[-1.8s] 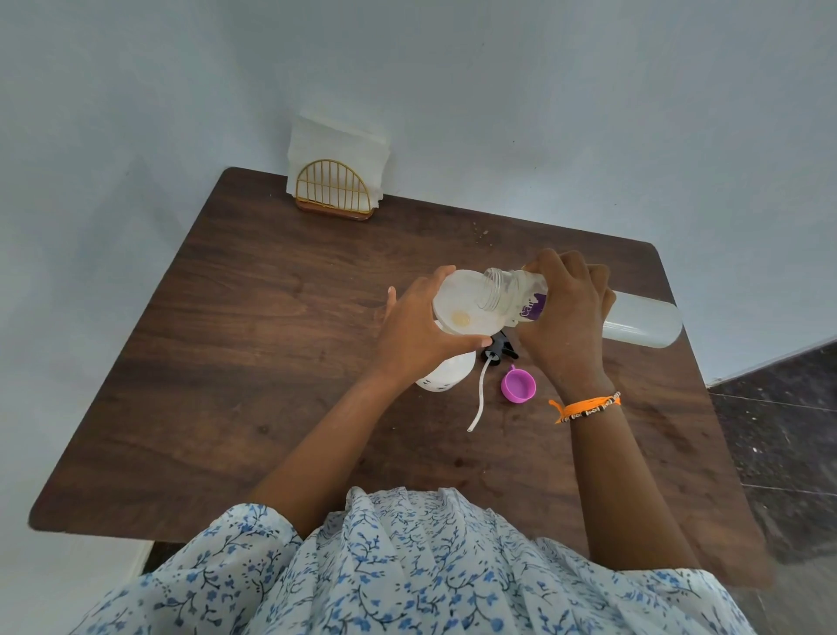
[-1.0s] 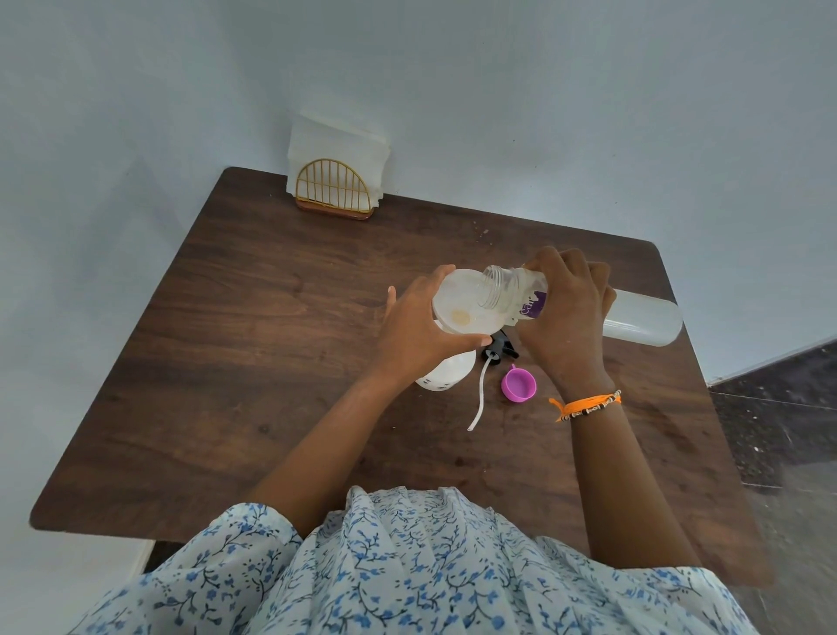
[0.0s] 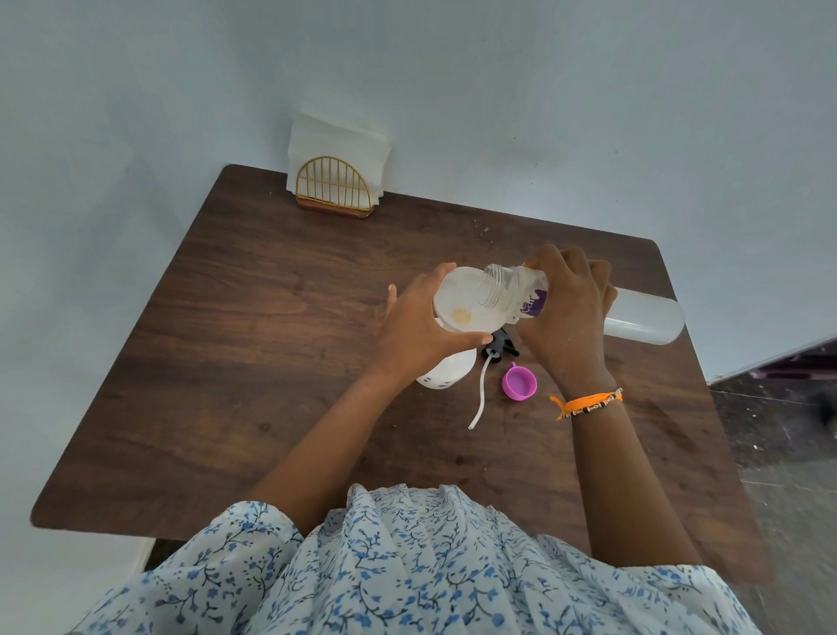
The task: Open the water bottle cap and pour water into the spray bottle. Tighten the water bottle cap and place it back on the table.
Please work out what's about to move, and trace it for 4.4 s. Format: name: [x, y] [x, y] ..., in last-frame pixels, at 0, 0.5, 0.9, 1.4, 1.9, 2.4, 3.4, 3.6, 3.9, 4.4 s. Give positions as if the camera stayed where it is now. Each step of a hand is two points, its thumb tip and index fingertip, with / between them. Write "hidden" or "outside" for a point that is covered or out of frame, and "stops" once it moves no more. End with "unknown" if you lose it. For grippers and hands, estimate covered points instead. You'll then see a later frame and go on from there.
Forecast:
clear water bottle with purple label: [585, 302] [585, 305] [586, 305] [571, 306] [578, 237] [569, 166] [531, 190] [533, 177] [534, 143] [538, 117]
purple bottle cap: [519, 382] [519, 382] [519, 382] [519, 382] [519, 382] [519, 382] [534, 346] [576, 251] [680, 75] outside
left hand: [492, 330]/[455, 260] [492, 330]/[453, 259] [492, 330]/[455, 260] [494, 330]/[455, 257] [513, 253]/[500, 190] [573, 211]/[551, 164] [541, 227]/[517, 182] [544, 214]/[517, 165] [548, 179]/[514, 128] [555, 141]/[517, 86]
right hand: [520, 311]/[528, 270] [517, 310]/[528, 269] [516, 310]/[528, 267] [511, 306]/[535, 273] [557, 228]/[597, 193] [585, 141]/[604, 123] [525, 352]/[533, 322] [555, 257]/[576, 224] [648, 89]/[717, 57] outside

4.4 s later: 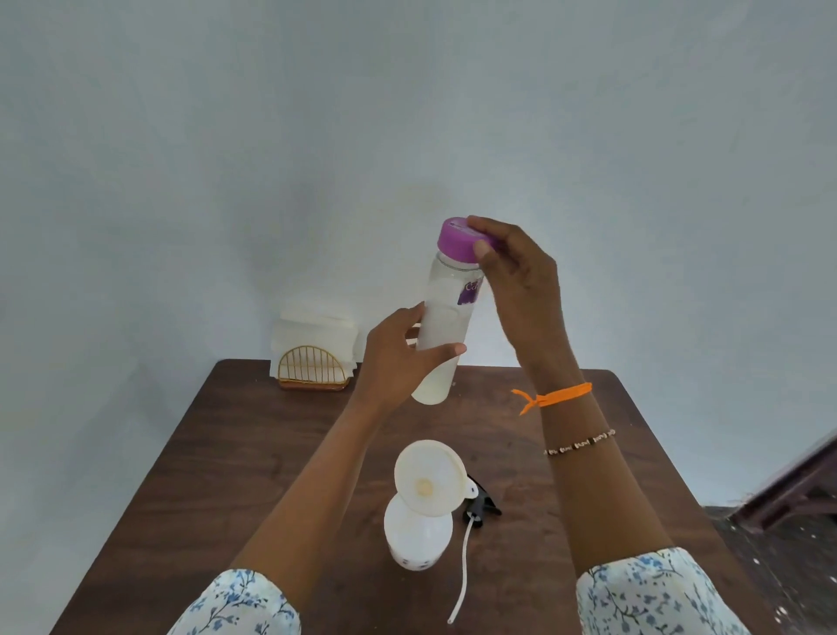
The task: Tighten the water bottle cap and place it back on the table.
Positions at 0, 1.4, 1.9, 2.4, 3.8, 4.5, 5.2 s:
clear water bottle with purple label: [447, 321] [434, 327] [440, 324] [442, 330] [446, 295] [443, 285] [447, 278]
purple bottle cap: [464, 241] [454, 248] [466, 245] [475, 249] [461, 198] [460, 186] [467, 180]
left hand: [461, 338]/[429, 300] [450, 340]/[421, 305] [455, 340]/[421, 304] [458, 344]/[423, 309] [460, 305]/[437, 273] [457, 293]/[442, 263] [462, 290]/[423, 256]
right hand: [474, 249]/[468, 224] [466, 254]/[475, 216] [455, 257]/[483, 218] [441, 250]/[490, 211] [470, 202]/[486, 177] [451, 188]/[446, 162] [453, 178]/[463, 156]

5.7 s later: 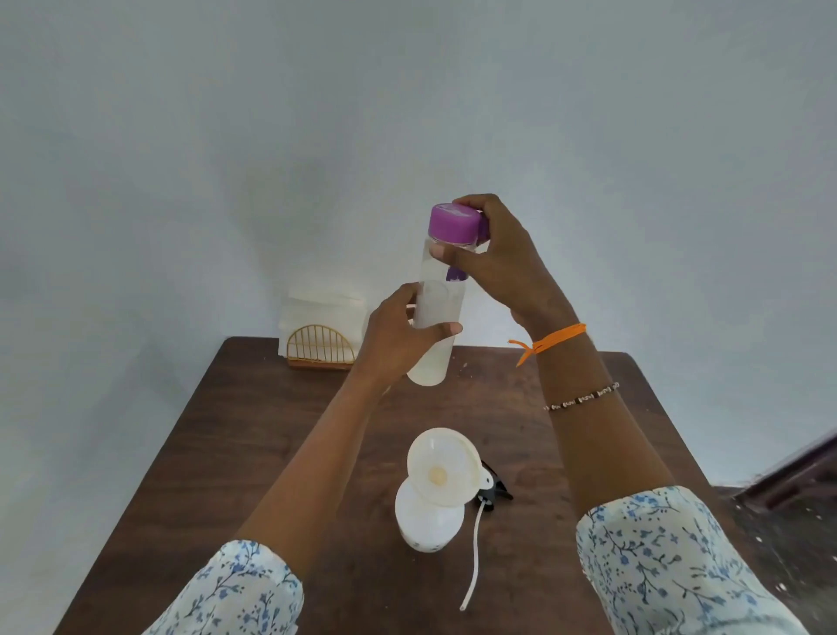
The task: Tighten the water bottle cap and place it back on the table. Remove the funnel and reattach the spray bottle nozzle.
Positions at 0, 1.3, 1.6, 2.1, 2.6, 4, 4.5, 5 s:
clear water bottle with purple label: [441, 301] [394, 329] stops
purple bottle cap: [456, 224] [394, 290] stops
white plastic funnel: [445, 466] [445, 466] [445, 466] [443, 464] [451, 449] [462, 446] [466, 444] [463, 378]
left hand: [460, 315]/[426, 283] [393, 375]/[390, 359] [405, 384]/[410, 369] [417, 495]/[418, 449] [443, 493]/[432, 464] [442, 490]/[434, 468] [443, 489]/[433, 463] [424, 424]/[431, 413]
right hand: [430, 247]/[455, 208] [392, 315]/[405, 279] [414, 325]/[419, 308] [461, 445]/[456, 432] [478, 446]/[465, 429] [483, 444]/[472, 428] [486, 442]/[477, 427] [482, 384]/[483, 373]

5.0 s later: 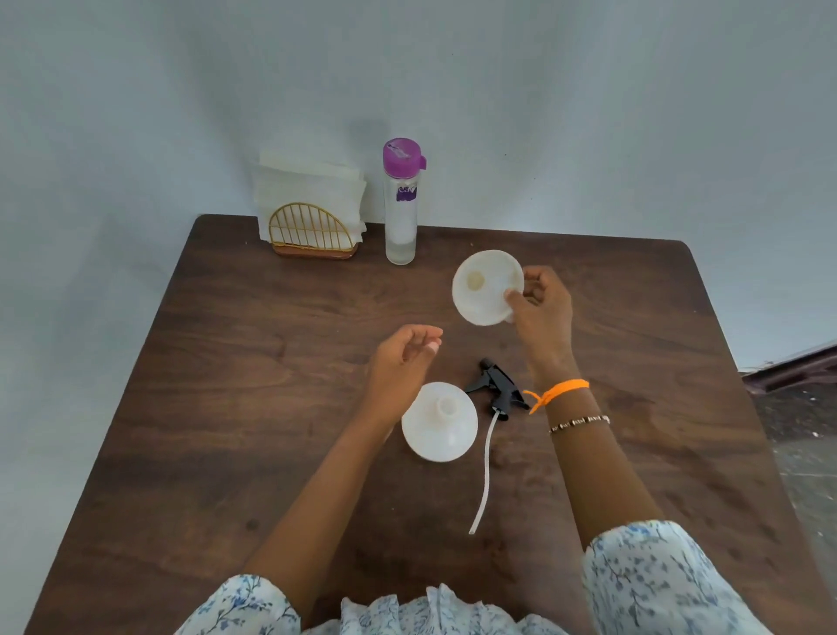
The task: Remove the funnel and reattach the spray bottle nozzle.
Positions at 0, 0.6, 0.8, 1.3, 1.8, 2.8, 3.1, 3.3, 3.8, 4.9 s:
white plastic funnel: [488, 287] [473, 251] stops
black spray nozzle with white tube: [501, 389] [501, 389] [501, 389] [501, 389] [492, 383] [499, 247] [452, 303] [450, 342] [447, 366] [457, 369]
left hand: [435, 340]/[444, 329] [442, 322]/[451, 315] [444, 329]/[454, 321] [438, 342]/[450, 331] [438, 434]/[458, 396] [453, 425]/[456, 399] [454, 426]/[454, 398] [455, 426]/[458, 401] [453, 422]/[454, 390] [450, 424]/[456, 398]
right hand: [511, 291]/[513, 277] [497, 256]/[494, 250] [497, 256]/[496, 248] [513, 331]/[518, 319] [482, 391]/[519, 391] [487, 333]/[525, 290] [448, 362]/[475, 322] [446, 390]/[461, 366] [448, 406]/[447, 385] [443, 419]/[443, 393]

